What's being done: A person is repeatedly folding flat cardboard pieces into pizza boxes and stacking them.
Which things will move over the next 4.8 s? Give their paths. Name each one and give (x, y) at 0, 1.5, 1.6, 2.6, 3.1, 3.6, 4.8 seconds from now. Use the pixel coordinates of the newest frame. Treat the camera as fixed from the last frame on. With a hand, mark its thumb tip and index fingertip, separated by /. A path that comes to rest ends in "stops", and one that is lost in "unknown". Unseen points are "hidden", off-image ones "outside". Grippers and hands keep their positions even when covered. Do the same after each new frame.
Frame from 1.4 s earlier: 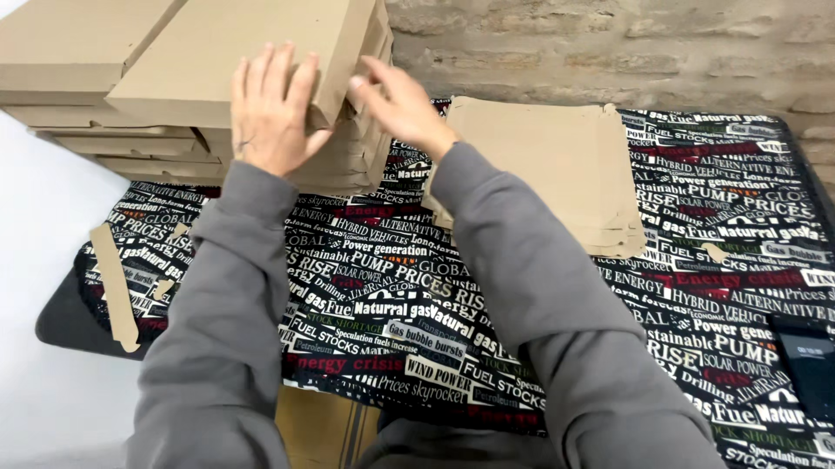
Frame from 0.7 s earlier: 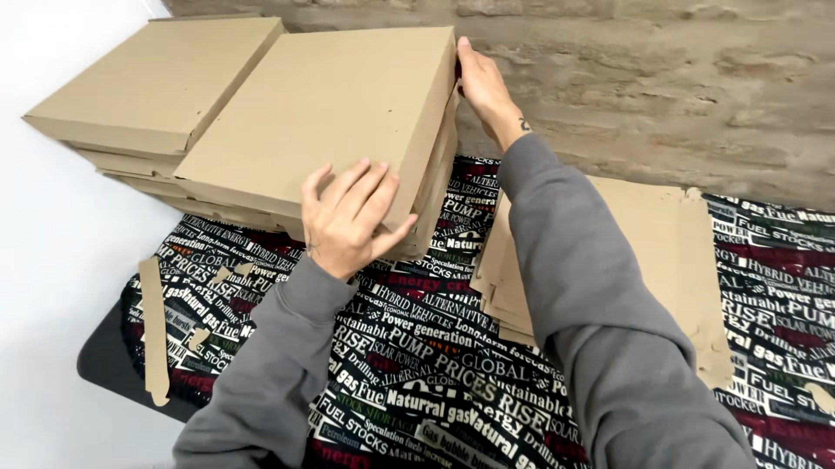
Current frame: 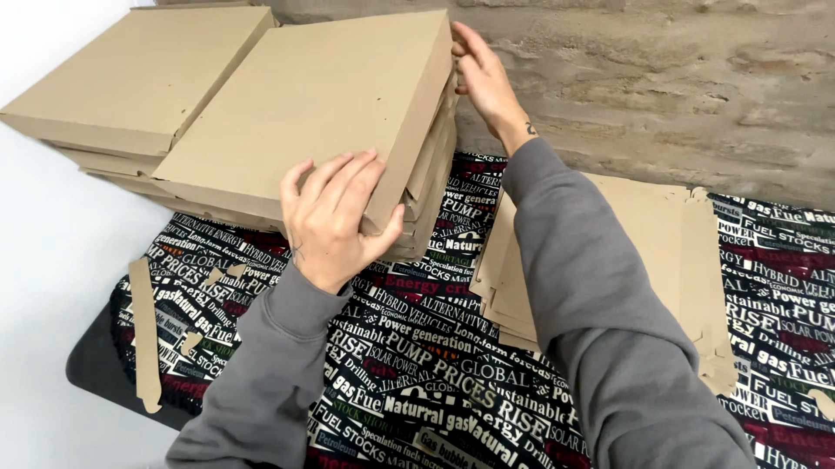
closed cardboard pizza box: (316, 115) (321, 115) (320, 118) (326, 157) stops
cardboard pizza box lid: (633, 267) (633, 267) (633, 267) (633, 267) (633, 267) (610, 280) (598, 289)
left hand: (401, 199)/(384, 163) (408, 203)/(394, 167) (415, 207)/(393, 167) (475, 279)/(484, 257) (491, 299)/(474, 296) (510, 325)/(508, 301) (490, 266)/(497, 268)
right hand: (466, 60)/(454, 23) (466, 59)/(459, 43) (471, 70)/(455, 48) (605, 294)/(600, 265) (596, 357)/(596, 334) (599, 360)/(602, 340) (625, 383)/(646, 343)

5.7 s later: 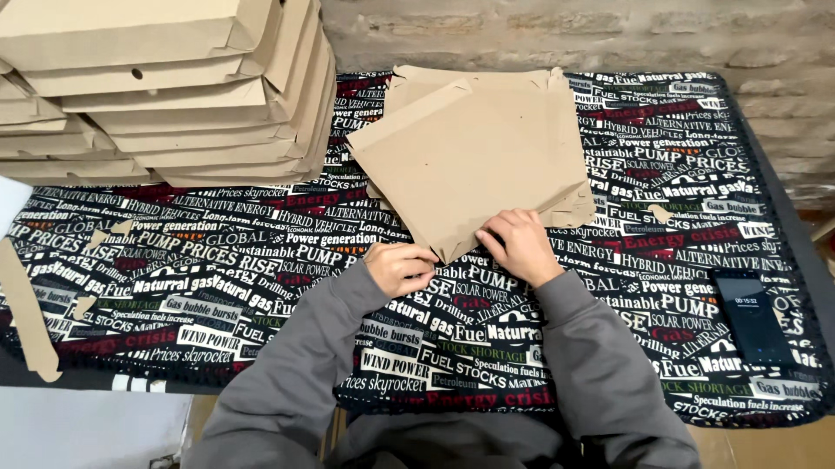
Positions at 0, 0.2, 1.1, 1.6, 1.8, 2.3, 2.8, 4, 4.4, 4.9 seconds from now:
cardboard pizza box lid: (463, 169) (463, 166) (466, 163) (460, 153) (454, 131) outside outside outside stops
cardboard pizza box base: (528, 111) (528, 111) (528, 111) (528, 111) (528, 111) (528, 111) (528, 111) (485, 157) (490, 165) (492, 162)
left hand: (434, 269)/(428, 274) (435, 259)/(429, 259) (417, 245)/(411, 237) (392, 228)/(387, 225) (386, 221)/(382, 217) (292, 123)/(284, 120) (230, 11)/outside (399, 224)/(403, 221) (412, 232)/(409, 223) (397, 229)/(392, 220)
right hand: (480, 234)/(485, 233) (469, 245)/(469, 241) (470, 245)/(467, 232) (478, 229)/(479, 215) (474, 269)/(477, 258) (470, 248)/(478, 253) (466, 249)/(472, 254) (487, 220)/(488, 214) (473, 233)/(473, 227) (474, 236)/(471, 223)

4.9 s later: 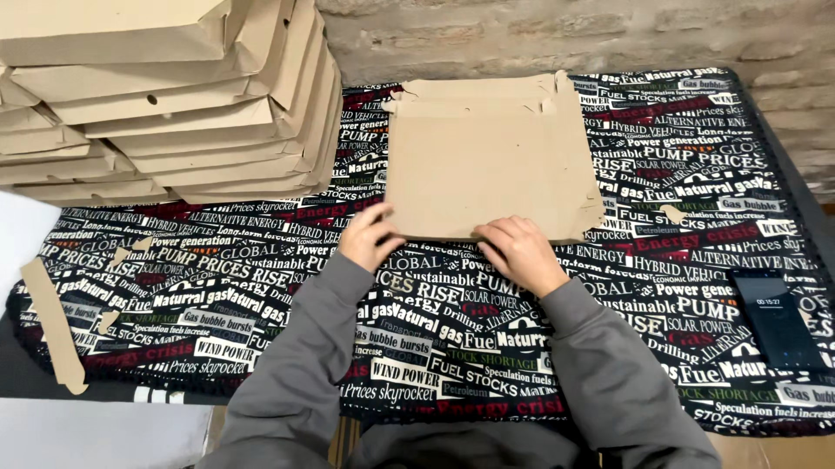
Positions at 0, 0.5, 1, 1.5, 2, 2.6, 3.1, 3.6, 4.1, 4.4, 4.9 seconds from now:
cardboard pizza box base: (489, 172) (422, 172) (423, 171) (429, 174) (428, 173) (477, 198) (481, 195) (479, 191) (478, 197) (476, 192) (463, 226)
left hand: (404, 238)/(398, 230) (415, 246)/(419, 225) (463, 262)/(450, 264) (460, 267)/(451, 271) (464, 265)/(452, 254) (470, 304)/(454, 307) (474, 310)/(460, 310) (474, 312)/(459, 310) (474, 310)/(465, 307) (465, 308)/(455, 303) (373, 309)/(375, 304)
right hand: (479, 243)/(475, 231) (510, 241)/(499, 223) (476, 247)/(475, 245) (473, 249)/(473, 248) (467, 256)/(461, 243) (584, 176)/(602, 173) (630, 186)/(615, 168) (624, 181)/(606, 170) (606, 185)/(591, 176) (602, 186)/(589, 177) (580, 186)/(566, 184)

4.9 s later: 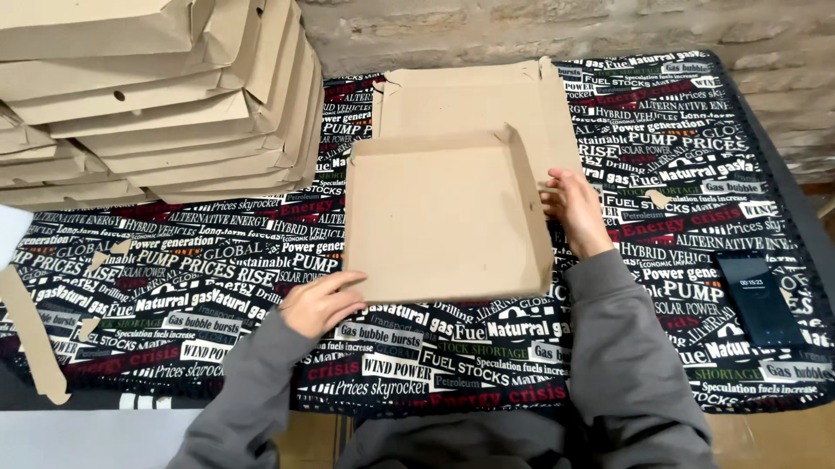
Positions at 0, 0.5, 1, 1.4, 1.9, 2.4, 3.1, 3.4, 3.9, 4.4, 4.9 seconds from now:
cardboard pizza box lid: (99, 23) (99, 23) (99, 23) (99, 23) (99, 23) (74, 13) (521, 84) (503, 133) (463, 188) (462, 191) (463, 175)
cardboard pizza box base: (446, 216) (419, 281) (419, 278) (434, 251) (450, 202) (448, 207) (450, 295) stops
left hand: (359, 303)/(361, 299) (314, 352)/(319, 345) (315, 353)/(320, 344) (342, 329)/(337, 321) (379, 244)/(362, 214) (181, 27)/outside (294, 186)/(240, 131) (357, 206)/(338, 178) (367, 242)/(335, 222) (372, 237)/(352, 227) (376, 243)/(359, 213)
right hand: (564, 172)/(550, 171) (523, 194)/(513, 193) (521, 191)/(510, 190) (552, 173)/(559, 157) (550, 180)/(552, 168) (553, 182)/(551, 176) (615, 222)/(619, 187) (623, 243)/(630, 220) (562, 229)/(571, 209) (546, 215)/(552, 204) (574, 207)/(574, 192)

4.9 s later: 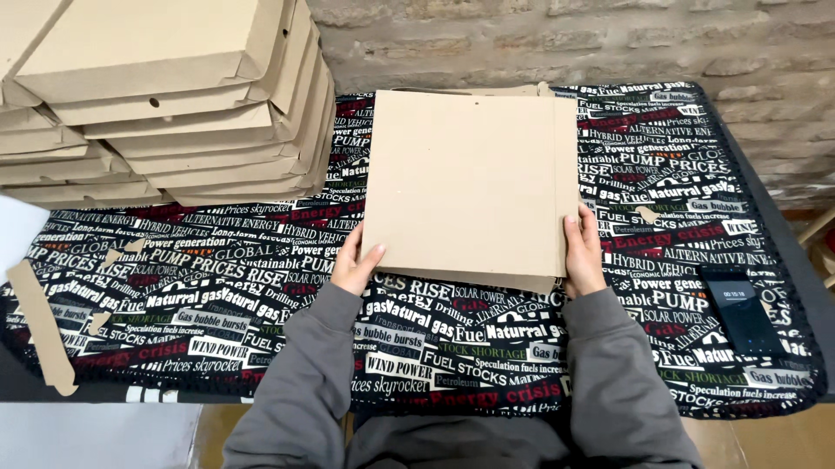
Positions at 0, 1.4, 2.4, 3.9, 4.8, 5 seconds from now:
cardboard pizza box lid: (470, 182) (460, 187) (412, 140) outside outside outside
left hand: (384, 246)/(368, 218) (391, 260)/(357, 208) (296, 227)/(262, 180) (0, 47)/outside outside outside
right hand: (572, 217)/(572, 203) (552, 229)/(557, 199) (542, 290)/(589, 213) (496, 282)/(495, 239) (496, 287)/(495, 249) (496, 287)/(494, 249)

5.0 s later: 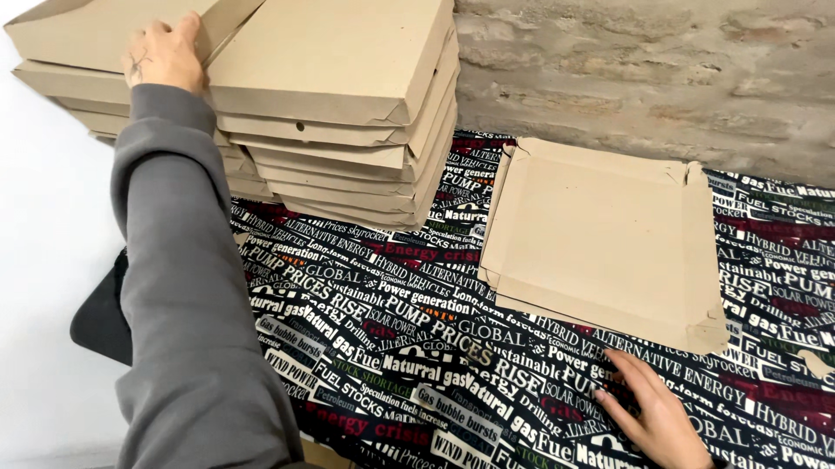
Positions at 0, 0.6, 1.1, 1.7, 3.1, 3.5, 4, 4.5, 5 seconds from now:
cardboard pizza box lid: (128, 29) (271, 31) (271, 31) (271, 31) hidden hidden hidden hidden hidden
flat cardboard box blank: (603, 241) (603, 241) (612, 237) (612, 258) (543, 247) (558, 251) (592, 267) (589, 264) (586, 260)
left hand: (182, 70)/(192, 34) (316, 32)/(290, 8) (529, 299)/(533, 285) (529, 310)/(536, 305) (553, 360)/(542, 341) (556, 377)/(543, 349) (552, 353)/(547, 346) (552, 358)/(546, 356) (551, 350)/(544, 349)
right hand: (599, 397)/(606, 351) (599, 401)/(605, 358) (598, 393)/(604, 355) (607, 330)/(630, 298) (616, 345)/(608, 318) (609, 340)/(608, 327) (581, 352)/(579, 346) (566, 349)/(570, 348) (563, 351)/(561, 343)

